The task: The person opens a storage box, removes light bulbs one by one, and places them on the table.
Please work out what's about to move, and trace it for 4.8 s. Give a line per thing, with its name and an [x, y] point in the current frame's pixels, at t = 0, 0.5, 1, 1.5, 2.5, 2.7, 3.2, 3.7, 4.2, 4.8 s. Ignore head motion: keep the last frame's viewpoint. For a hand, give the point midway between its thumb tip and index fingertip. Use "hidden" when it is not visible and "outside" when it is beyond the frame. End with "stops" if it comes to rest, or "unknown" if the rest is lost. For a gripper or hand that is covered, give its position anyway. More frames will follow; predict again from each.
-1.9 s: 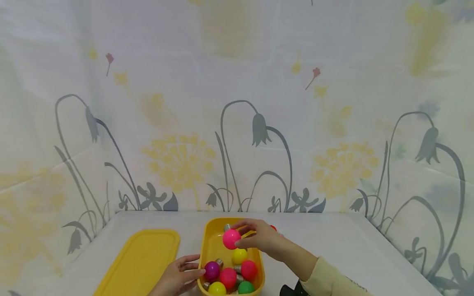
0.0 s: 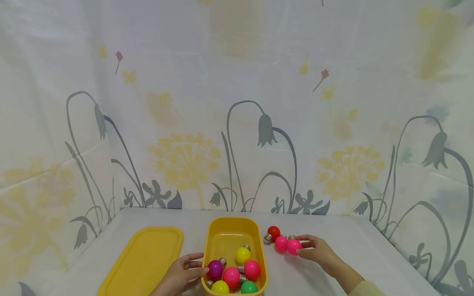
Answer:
yellow light bulb: [243, 255] [243, 255] [243, 255] [243, 255] [243, 255] [243, 255] [243, 255] [243, 255] [231, 250] [224, 249]
right hand: [297, 244] [297, 247] [301, 241] [298, 230] [274, 217] [269, 215] [256, 214] [245, 218] [232, 231] [227, 244]

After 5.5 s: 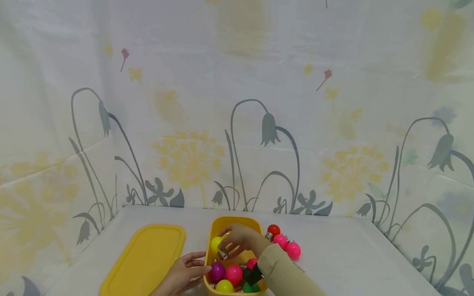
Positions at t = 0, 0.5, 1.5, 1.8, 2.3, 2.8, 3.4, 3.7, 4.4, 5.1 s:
yellow light bulb: [218, 246] [225, 239] [257, 245] [269, 247] [289, 249] [303, 246] [308, 244] [307, 246] [304, 249] [305, 250]
right hand: [220, 242] [227, 234] [258, 240] [270, 241] [290, 244] [304, 241] [310, 239] [308, 240] [308, 244] [309, 239]

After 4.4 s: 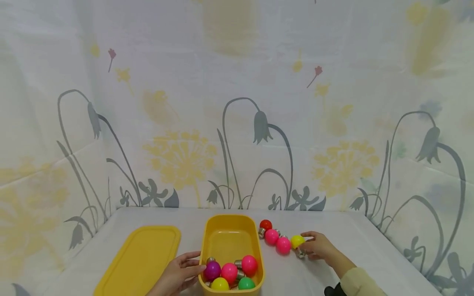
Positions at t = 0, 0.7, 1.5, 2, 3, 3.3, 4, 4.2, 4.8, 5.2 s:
right hand: [302, 240] [303, 234] [290, 233] [280, 230] [256, 223] [247, 219] [227, 218] [221, 224] [213, 257] [213, 265]

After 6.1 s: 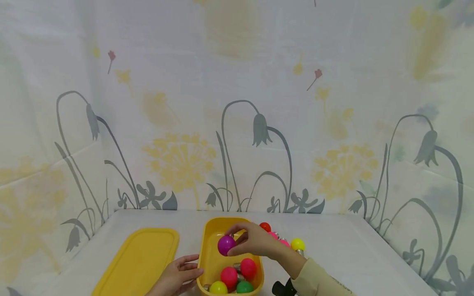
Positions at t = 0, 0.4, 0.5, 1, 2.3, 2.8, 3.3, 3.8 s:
purple light bulb: [227, 245] [244, 242] [248, 242] [267, 246] [269, 257] [270, 257] [265, 256] [265, 256]
right hand: [229, 244] [245, 240] [250, 240] [267, 243] [270, 255] [273, 256] [275, 247] [266, 235]

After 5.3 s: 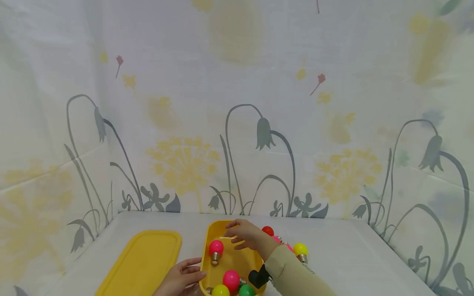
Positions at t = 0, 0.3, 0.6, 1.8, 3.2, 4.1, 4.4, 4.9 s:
pink light bulb: [216, 249] [216, 249] [215, 250] [221, 243] [277, 260] [282, 266] [280, 265] [278, 264]
right hand: [228, 232] [225, 241] [221, 246] [224, 236] [281, 254] [286, 262] stops

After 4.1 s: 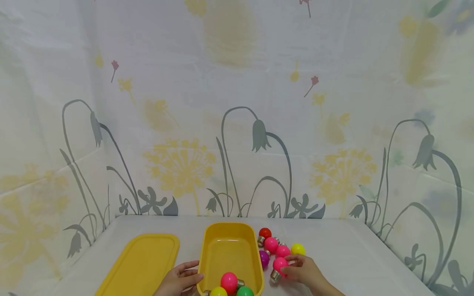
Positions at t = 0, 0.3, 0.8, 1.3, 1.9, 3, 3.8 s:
right hand: [283, 263] [282, 263] [281, 262] [286, 261] [290, 250] [271, 238] [245, 238]

